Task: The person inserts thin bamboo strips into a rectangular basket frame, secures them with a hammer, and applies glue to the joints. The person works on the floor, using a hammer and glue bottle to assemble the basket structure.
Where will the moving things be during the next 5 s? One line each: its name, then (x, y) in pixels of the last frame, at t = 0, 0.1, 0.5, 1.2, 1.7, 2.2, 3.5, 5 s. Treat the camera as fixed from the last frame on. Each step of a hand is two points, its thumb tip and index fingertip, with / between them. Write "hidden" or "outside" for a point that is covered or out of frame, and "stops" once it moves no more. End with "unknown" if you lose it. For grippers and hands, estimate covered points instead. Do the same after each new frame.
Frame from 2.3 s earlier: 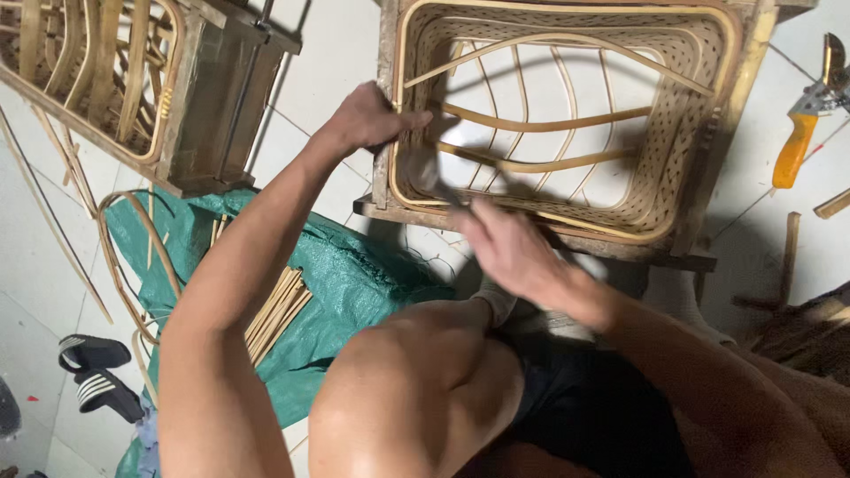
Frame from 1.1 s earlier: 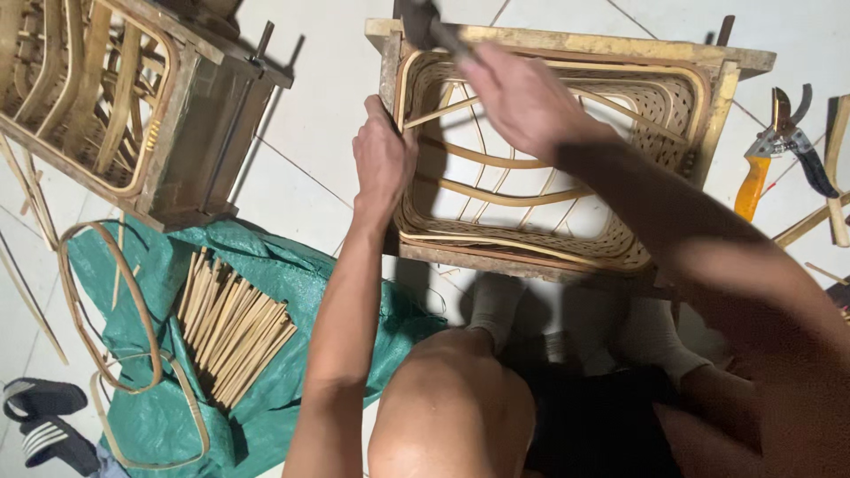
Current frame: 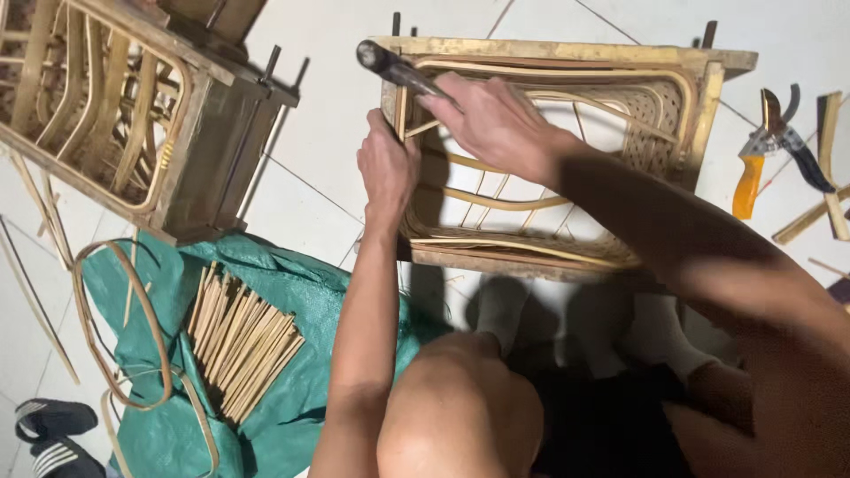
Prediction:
rectangular bamboo basket in wooden frame: (547, 159) (550, 156) (521, 146) (539, 138) (520, 145) (512, 150) (503, 153) (523, 109)
dark ball-peen hammer: (425, 88) (432, 89) outside (737, 85) (705, 97) (705, 118) (720, 221) (707, 249)
left hand: (404, 132)/(384, 118) (404, 132)/(385, 116) (450, 123)/(393, 68) (661, 69)/(607, 35) (638, 79)/(574, 51) (616, 74)/(552, 47) (517, 90)/(484, 62) (625, 32)/(589, 5)
right hand: (435, 99)/(455, 110) (428, 102)/(446, 105) outside (736, 84)/(724, 82) (719, 90)/(700, 92) (720, 126)/(698, 137) (713, 190)/(737, 169) (779, 345)/(792, 333)

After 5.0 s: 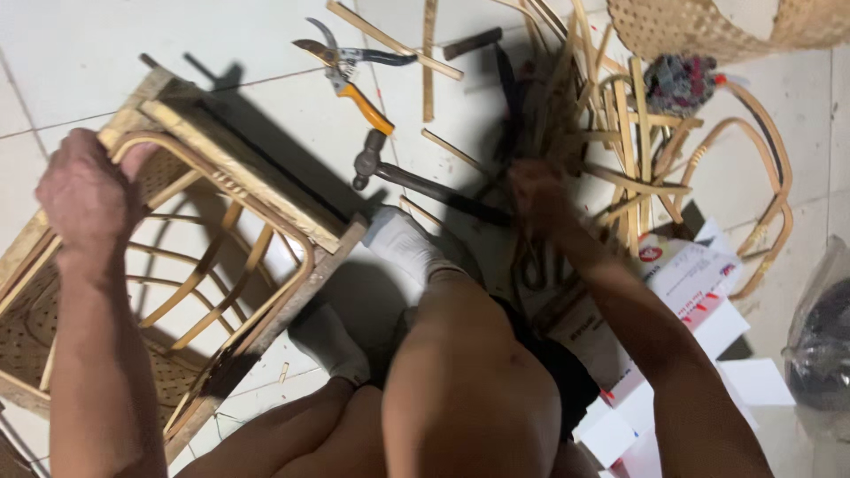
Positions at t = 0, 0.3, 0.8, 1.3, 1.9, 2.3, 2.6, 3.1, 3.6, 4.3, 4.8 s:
rectangular bamboo basket in wooden frame: (166, 272) (164, 265) (147, 276) (143, 265) (143, 261) (153, 290) (160, 296) (181, 283) (172, 292) (170, 294) (164, 296)
wooden-handled knife: (510, 104) (510, 104) (511, 112) (402, 36) stops
red-handled pliers: hidden hidden hidden (519, 104) (422, 125) (395, 157) (402, 167) (280, 138) (151, 250) (156, 226) (164, 211)
left hand: (151, 165)/(108, 177) (147, 162)/(103, 172) (150, 151)/(98, 170) (148, 150)/(97, 164) (145, 144)/(98, 159) (133, 160)/(88, 175) (130, 156)/(76, 161) (151, 150)/(103, 152) (141, 154)/(94, 157) (144, 153)/(92, 154) (146, 159)/(101, 165)
right hand: (516, 184)/(512, 169) (505, 225)/(500, 203) (503, 142)/(519, 129) (512, 139)/(498, 121) (424, 143)/(430, 131) (410, 185)/(418, 139) (414, 172)/(421, 167) (287, 161)/(266, 117) (167, 267)/(157, 246) (144, 246)/(153, 239) (149, 236)/(162, 236)

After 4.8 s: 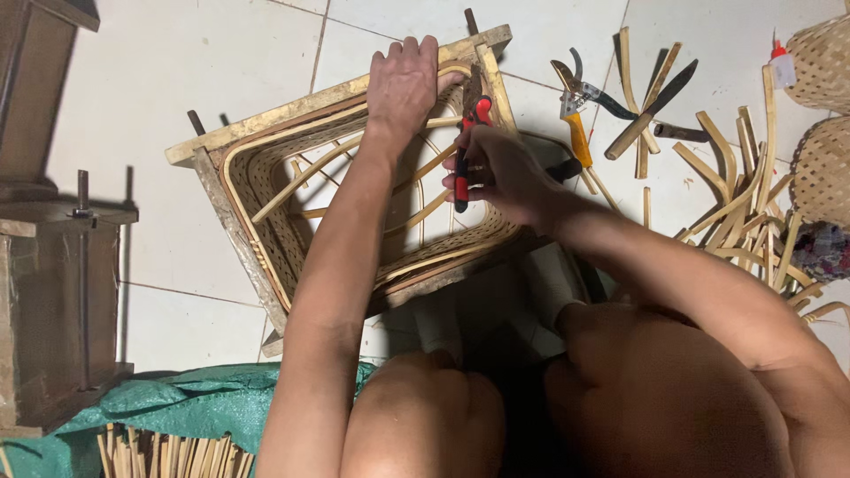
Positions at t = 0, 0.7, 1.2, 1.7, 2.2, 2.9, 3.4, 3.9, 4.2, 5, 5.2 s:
rectangular bamboo basket in wooden frame: (359, 179) (367, 182) (378, 180) (361, 217) (376, 220) (370, 222) (337, 210) (329, 239) (345, 222) (357, 219) (358, 220)
red-handled pliers: (471, 126) (466, 129) (577, 110) (516, 243) (631, 267) (586, 275) (587, 283) stops
thin bamboo strip: hidden hidden hidden hidden hidden hidden (740, 163) (706, 139) (686, 32) (392, 201) (394, 206)
left hand: (463, 79)/(422, 59) (442, 102)/(408, 68) (470, 105)/(430, 74) (447, 316)/(415, 271) (451, 322)/(426, 291) (428, 329)/(395, 259) (254, 288)/(231, 281) (240, 324)/(222, 330) (253, 293)/(230, 302) (247, 272)/(225, 273) (246, 275)/(224, 274)
right hand: (473, 138)/(461, 143) (461, 138)/(459, 163) (571, 151)/(559, 166) (558, 288)/(569, 281) (625, 308)/(639, 298) (615, 306)/(632, 293) (746, 210)/(754, 203) (725, 167)/(734, 163) (655, 163)/(642, 144) (238, 216)/(206, 209) (250, 236)/(223, 233)

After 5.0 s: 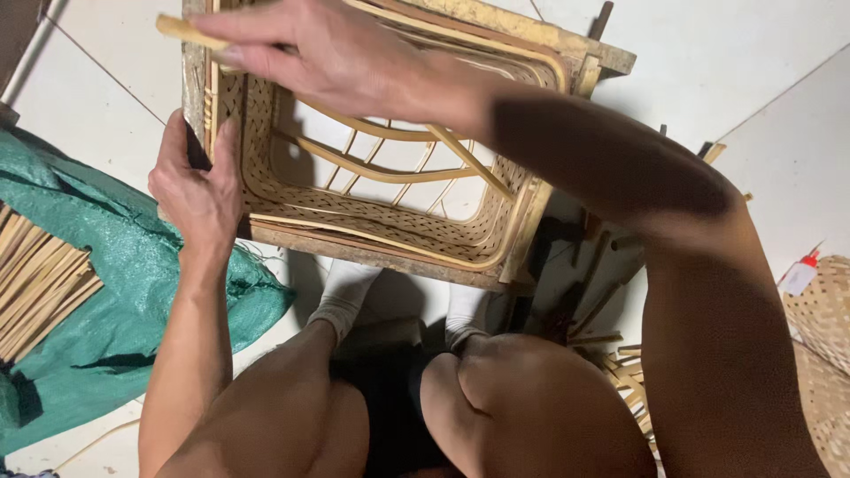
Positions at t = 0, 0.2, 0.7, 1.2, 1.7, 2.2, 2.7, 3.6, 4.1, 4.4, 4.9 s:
rectangular bamboo basket in wooden frame: (385, 139) (386, 141) (391, 144) (411, 142) (404, 140) (420, 142) (449, 129) (416, 139) (386, 147) (391, 139) (406, 134)
thin bamboo strip: (436, 133) (433, 139) (413, 131) (399, 101) (404, 118) stops
thin bamboo strip: hidden hidden hidden hidden hidden hidden hidden (845, 203) (218, 92) (216, 136) (243, 155)
left hand: (226, 127)/(198, 110) (223, 129)/(197, 110) (214, 148)/(172, 95) (214, 156)/(198, 107) (394, 259)/(383, 195) (400, 272)/(387, 235) (415, 269)/(392, 231) (361, 228)/(338, 170) (235, 170)/(204, 156) (230, 163)/(183, 138) (222, 164)/(207, 131)
right hand: (236, 61)/(196, 23) (241, 96)/(209, 69) (244, 130)/(225, 115) (238, 129)/(224, 113) (592, 148)/(641, 103) (629, 284)/(698, 257) (635, 302)/(644, 308) outside (230, 103)/(189, 60) (241, 143)/(208, 131) (255, 166)/(249, 156)

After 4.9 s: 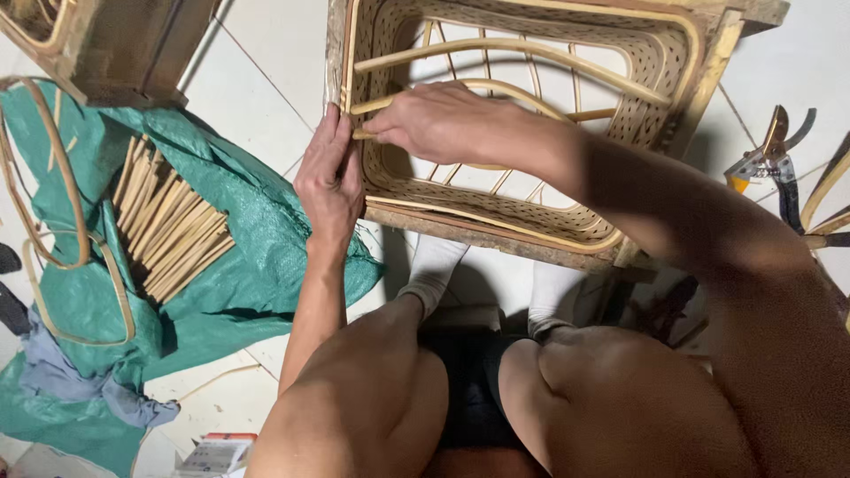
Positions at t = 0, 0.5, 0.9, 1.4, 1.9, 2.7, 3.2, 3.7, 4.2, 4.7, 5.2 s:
rectangular bamboo basket in wooden frame: (518, 119) (526, 112) (512, 105) (519, 118) (518, 103) (494, 120) (498, 139) (497, 112) (527, 104) (524, 114) (517, 106)
thin bamboo strip: (372, 134) (379, 126) (541, 129) stops
short bamboo strip: hidden hidden hidden hidden hidden hidden hidden outside outside (688, 219) (671, 203)
left hand: (351, 143)/(345, 112) (356, 142)/(353, 114) (366, 141)/(343, 102) (615, 60)/outside (628, 42)/outside (578, 65)/(533, 17) (598, 69)/(538, 25) (613, 62)/outside (537, 269)/(551, 209) (537, 260)/(539, 217) (535, 264)/(523, 225)
right hand: (384, 143)/(376, 136) (399, 139)/(407, 132) (421, 109)/(393, 84) (500, 203)/(502, 164) (755, 304)/(771, 293) outside outside outside outside (746, 87)/(755, 50) (715, 85)/(734, 49)

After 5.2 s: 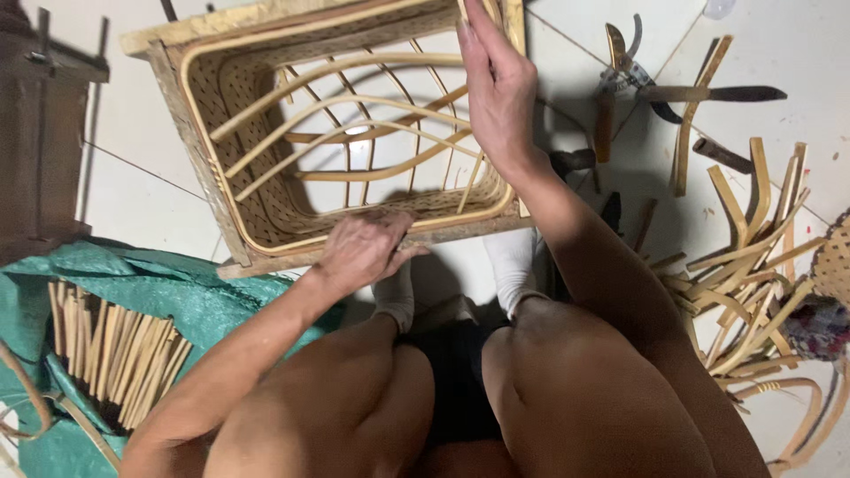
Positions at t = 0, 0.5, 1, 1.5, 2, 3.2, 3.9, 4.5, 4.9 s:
rectangular bamboo basket in wooden frame: (345, 126) (353, 126) (349, 102) (335, 107) (332, 111) (324, 113) (374, 107) (343, 107) (325, 113)
dark ball-peen hammer: (571, 166) (571, 166) (571, 166) (563, 192) (551, 59) (577, 119) (510, 234) (611, 222) (565, 229)
short bamboo strip: (478, 153) (464, 118) (480, 117) (460, 85) stops
left hand: (427, 254)/(403, 225) (406, 32)/outside (390, 10)/outside outside (401, 4)/outside (383, 56)/outside (404, 240)/(388, 218) (390, 239)/(378, 214) (392, 240)/(382, 214)
right hand: (468, 40)/(467, 5) (440, 47)/(441, 15) (438, 36)/(436, 0) (551, 192)/(568, 188) (558, 97)/(553, 75) (575, 137)/(571, 118) (524, 252)/(507, 211) (552, 235)/(566, 210) (569, 224)/(573, 216)

